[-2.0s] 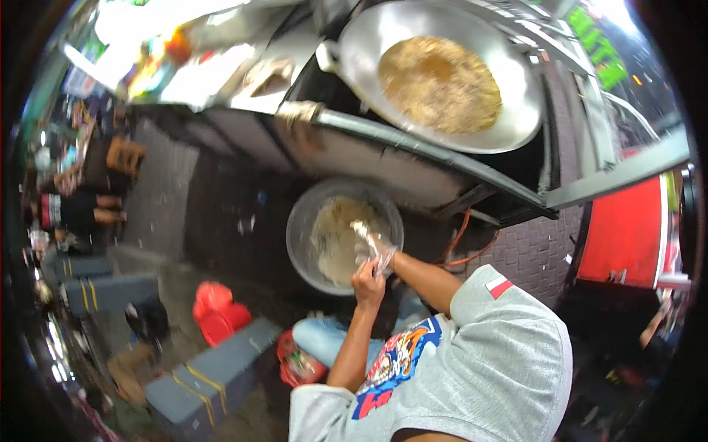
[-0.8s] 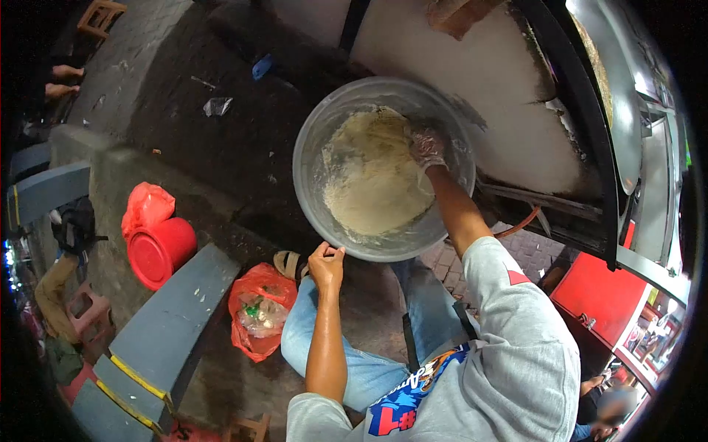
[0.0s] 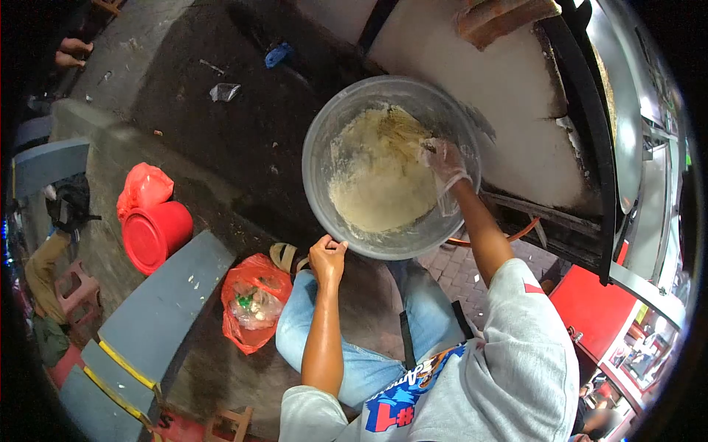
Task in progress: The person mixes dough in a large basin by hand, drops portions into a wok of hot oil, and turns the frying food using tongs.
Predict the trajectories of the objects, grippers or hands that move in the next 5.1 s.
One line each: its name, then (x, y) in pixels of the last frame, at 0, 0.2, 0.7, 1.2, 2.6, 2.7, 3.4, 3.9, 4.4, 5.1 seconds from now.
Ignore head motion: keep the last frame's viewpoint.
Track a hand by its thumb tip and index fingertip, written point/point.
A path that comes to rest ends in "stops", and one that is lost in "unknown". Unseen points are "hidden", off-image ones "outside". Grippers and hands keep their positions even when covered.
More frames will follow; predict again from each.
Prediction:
handful of flour-coated strips: hidden hidden hidden (411, 175) (407, 186) (406, 188) (480, 221) hidden hidden hidden
left hand: (344, 243)/(336, 250) (343, 244)/(337, 249) (343, 245)/(339, 246) (345, 241)/(336, 250) (343, 243)/(336, 249) (343, 243)/(335, 250) (348, 254)/(333, 245) (344, 275)/(325, 261) (328, 299)/(311, 289) (621, 310)/(634, 279)
right hand: (427, 154)/(426, 140) (419, 167)/(418, 152) (403, 171)/(404, 164) (400, 176)/(404, 169) (404, 189)/(406, 184) (398, 196)/(399, 193) (502, 228)/(485, 220) unknown

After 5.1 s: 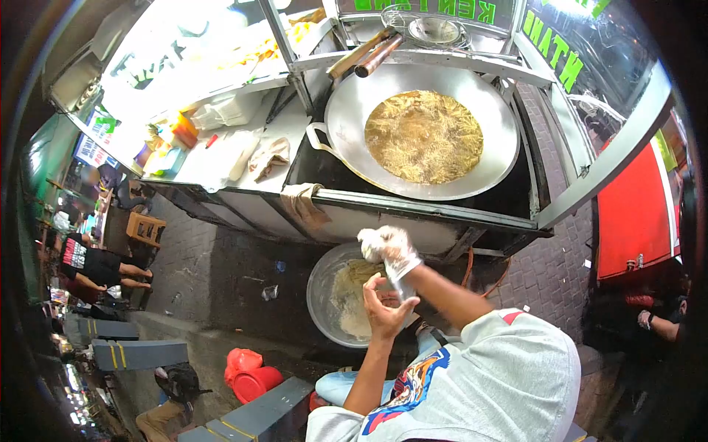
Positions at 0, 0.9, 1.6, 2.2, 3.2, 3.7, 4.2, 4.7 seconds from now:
left hand: (408, 291)/(384, 276) (368, 314)/(361, 311) (364, 311)/(362, 310) (378, 320)/(376, 322) (348, 341)/(342, 346) (348, 341)/(344, 345) (347, 341)/(342, 344) (343, 339)/(339, 342)
right hand: (368, 237)/(366, 239) (365, 307)/(362, 303) (367, 316)/(361, 313) (373, 301)/(366, 317) (373, 272)/(377, 269) (381, 280)/(383, 274) (356, 269)/(359, 268) (345, 300)/(346, 298)

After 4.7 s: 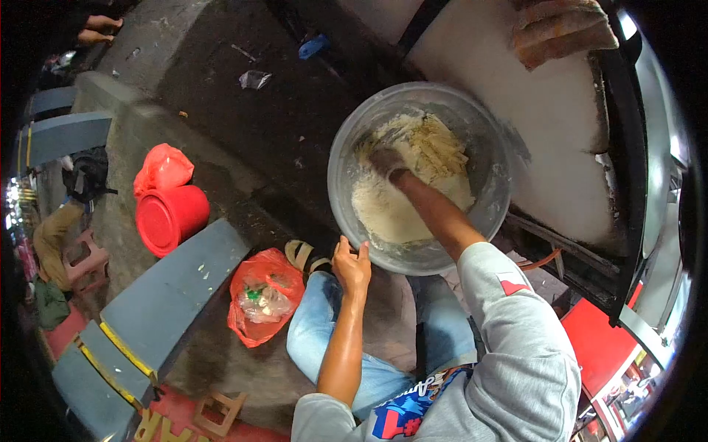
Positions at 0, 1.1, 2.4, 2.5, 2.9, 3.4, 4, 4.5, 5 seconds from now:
handful of flour-coated strips: hidden (403, 206) (411, 208) (433, 203) (441, 221) (668, 290) hidden hidden hidden
left hand: (366, 242)/(353, 244) (365, 244)/(350, 243) (364, 244)/(352, 247) (364, 243)/(351, 246) (367, 249)/(352, 247) (366, 266)/(346, 243) (343, 299)/(320, 278) (583, 363)/(594, 328) (550, 323)/(552, 314)
right hand: (374, 159)/(376, 157) (395, 214)/(395, 210) (407, 208)/(409, 212) (420, 206)/(422, 209) (441, 230)/(438, 225) (668, 304)/(669, 288) (667, 147)/(664, 141) unknown

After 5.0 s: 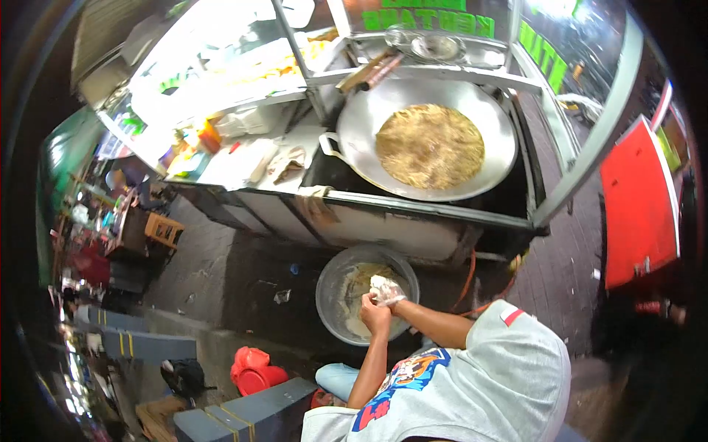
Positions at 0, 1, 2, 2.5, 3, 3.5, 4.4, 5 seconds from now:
left hand: (382, 300)/(374, 297) (368, 312)/(357, 308) (341, 335)/(360, 325) (349, 367)/(350, 376) (327, 343)/(328, 348) (319, 372)/(318, 378) (274, 334)/(276, 343) (279, 320)/(281, 324)
right hand: (371, 298)/(372, 292) (379, 307)/(379, 307) (364, 351)/(351, 340) (483, 313)/(488, 314) (390, 321)/(393, 318) (322, 273)/(337, 273) (279, 130)/(288, 121) (294, 131)/(301, 126)

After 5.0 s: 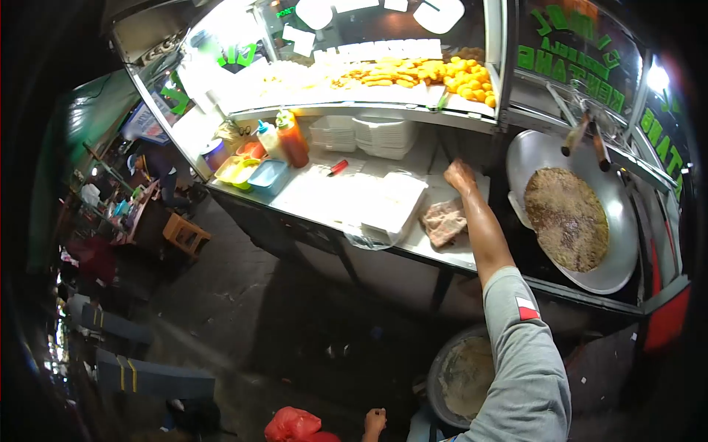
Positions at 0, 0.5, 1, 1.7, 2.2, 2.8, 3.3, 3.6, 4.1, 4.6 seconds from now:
black metal tongs: (449, 150) (558, 269) (618, 321) (640, 269) (609, 242) (596, 218) (616, 226) (611, 224) (635, 236) (631, 260)
left hand: (383, 410)/(383, 414) (425, 424)/(421, 425) (486, 423)/(481, 421) (472, 431)/(469, 431) (478, 435)/(474, 436) (502, 407)/(499, 408) (495, 414)/(491, 415) stops
right hand: (452, 170)/(457, 165) (575, 331)/(564, 304) (617, 361)/(606, 351) (646, 295)/(648, 284) (618, 261)/(617, 259) (605, 238)/(603, 233) (625, 237)/(624, 237) (623, 236)/(622, 236) (648, 246)/(647, 243) (642, 268)/(641, 269)

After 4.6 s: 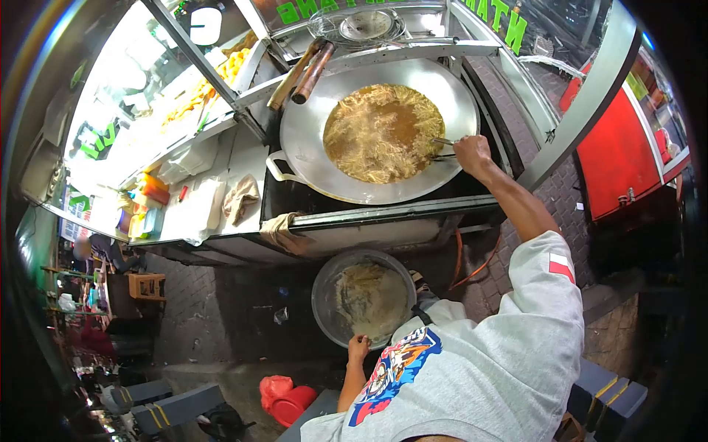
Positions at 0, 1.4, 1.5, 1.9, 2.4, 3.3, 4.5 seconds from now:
black metal tongs: (444, 149) (446, 145) (451, 137) (431, 158) (433, 160) (441, 162) (409, 162)
right hand: (465, 153)/(465, 154) (476, 151)/(475, 146) (478, 149)/(477, 143) (454, 160)/(453, 160) (460, 168)/(457, 158) (466, 176)/(468, 158) (430, 167)/(430, 166)

